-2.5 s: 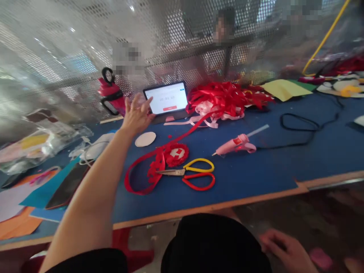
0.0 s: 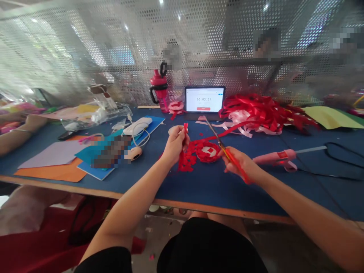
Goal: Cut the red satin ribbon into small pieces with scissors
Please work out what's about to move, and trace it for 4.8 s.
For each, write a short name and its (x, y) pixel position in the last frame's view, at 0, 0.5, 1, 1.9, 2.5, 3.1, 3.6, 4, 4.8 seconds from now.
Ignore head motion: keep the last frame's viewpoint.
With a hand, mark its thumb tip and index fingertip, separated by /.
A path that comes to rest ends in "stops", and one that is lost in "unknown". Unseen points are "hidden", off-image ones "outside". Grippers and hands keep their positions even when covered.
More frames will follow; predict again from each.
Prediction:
scissors with red and yellow handles: (225, 150) (229, 159) (226, 163) (225, 165) (225, 166) (225, 166) (228, 157) (229, 161) (223, 166)
long red satin ribbon strip: (185, 133) (195, 136) (198, 140) (199, 141) (200, 141) (200, 140) (198, 138) (198, 137) (200, 142)
left hand: (188, 128)/(186, 134) (197, 134)/(194, 143) (202, 140)/(201, 149) (202, 140)/(202, 149) (203, 141)/(203, 148) (203, 141)/(203, 148) (200, 137)/(202, 143) (200, 138)/(196, 144) (203, 143)/(199, 149)
right hand: (224, 167)/(222, 159) (226, 168)/(230, 170) (223, 170)/(225, 174) (220, 170)/(227, 180) (220, 170)/(229, 180) (219, 173)/(233, 180) (232, 173)/(226, 174) (229, 174)/(226, 171) (221, 173)/(223, 179)

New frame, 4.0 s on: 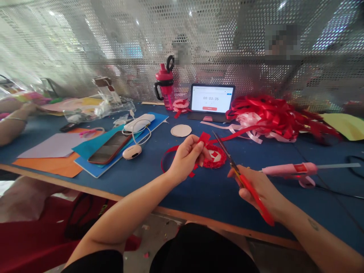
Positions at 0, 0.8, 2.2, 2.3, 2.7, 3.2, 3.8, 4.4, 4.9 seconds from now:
scissors with red and yellow handles: (237, 171) (230, 176) (234, 170) (233, 170) (232, 172) (229, 177) (229, 177) (233, 170) (233, 170)
right hand: (237, 189)/(232, 181) (228, 187)/(228, 191) (233, 188)/(229, 183) (230, 189)/(228, 182) (231, 190)/(229, 182) (227, 193)/(226, 189) (223, 186)/(234, 195) (234, 186)/(230, 187) (229, 188)/(229, 182)

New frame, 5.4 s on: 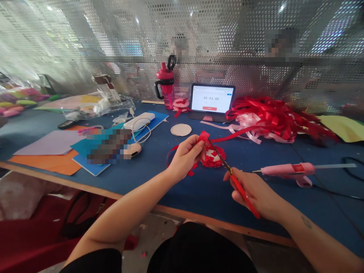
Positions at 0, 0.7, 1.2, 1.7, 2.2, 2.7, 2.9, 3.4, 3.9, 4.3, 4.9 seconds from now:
scissors with red and yellow handles: (230, 172) (231, 175) (230, 173) (242, 165) (251, 166) (240, 173) (238, 173) (234, 174) (231, 176) (227, 176) (227, 174)
left hand: (206, 141)/(204, 148) (209, 148)/(205, 155) (208, 146)/(206, 153) (207, 142)/(212, 142) (208, 141)/(203, 149) (205, 138)/(204, 147) (203, 141)/(203, 149) (206, 141)/(205, 148) (208, 145)/(203, 152) (207, 142)/(203, 150) (204, 140)/(200, 148)
right hand: (227, 189)/(229, 184) (226, 186)/(237, 194) (226, 185)/(237, 191) (243, 183)/(231, 183) (241, 183)/(236, 185) (234, 179)/(229, 179) (234, 182)/(228, 178) (232, 185)/(235, 186) (227, 187)/(232, 189) (225, 185)/(230, 191) (223, 183)/(225, 187)

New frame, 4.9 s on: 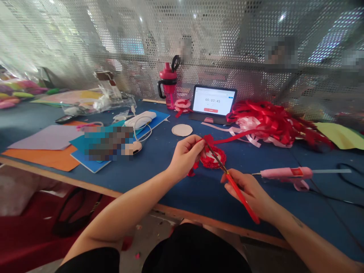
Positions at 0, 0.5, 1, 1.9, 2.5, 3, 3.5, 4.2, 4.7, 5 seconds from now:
scissors with red and yellow handles: (228, 175) (226, 174) (227, 174) (227, 175) (232, 172) (232, 174) (229, 176) (229, 176) (229, 175) (235, 169)
left hand: (207, 141)/(203, 149) (208, 143)/(206, 151) (210, 144)/(207, 151) (208, 144)/(207, 150) (203, 143)/(204, 147) (207, 140)/(205, 144) (210, 145)/(205, 150) (211, 147)/(205, 152) (210, 146)/(205, 151) (207, 144)/(208, 144)
right hand: (224, 184)/(225, 188) (222, 187)/(227, 191) (221, 184)/(226, 191) (222, 184)/(231, 191) (231, 193)/(225, 183) (237, 198)/(226, 185) (227, 198)/(228, 188) (227, 187)/(232, 194) (227, 186)/(234, 193) (239, 188)/(231, 184)

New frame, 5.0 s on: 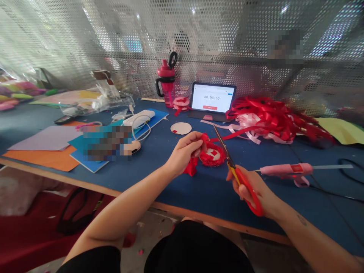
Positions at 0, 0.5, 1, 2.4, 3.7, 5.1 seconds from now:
scissors with red and yellow handles: (233, 167) (233, 168) (231, 172) (227, 173) (230, 171) (229, 174)
left hand: (205, 142)/(206, 142) (202, 135)/(198, 139) (204, 137)/(201, 141) (208, 145)/(204, 150) (207, 140)/(206, 143) (209, 147)/(204, 149)
right hand: (237, 186)/(230, 182) (237, 187)/(225, 180) (228, 192)/(226, 183) (226, 183)/(228, 189) (229, 191)/(226, 183) (229, 187)/(231, 191)

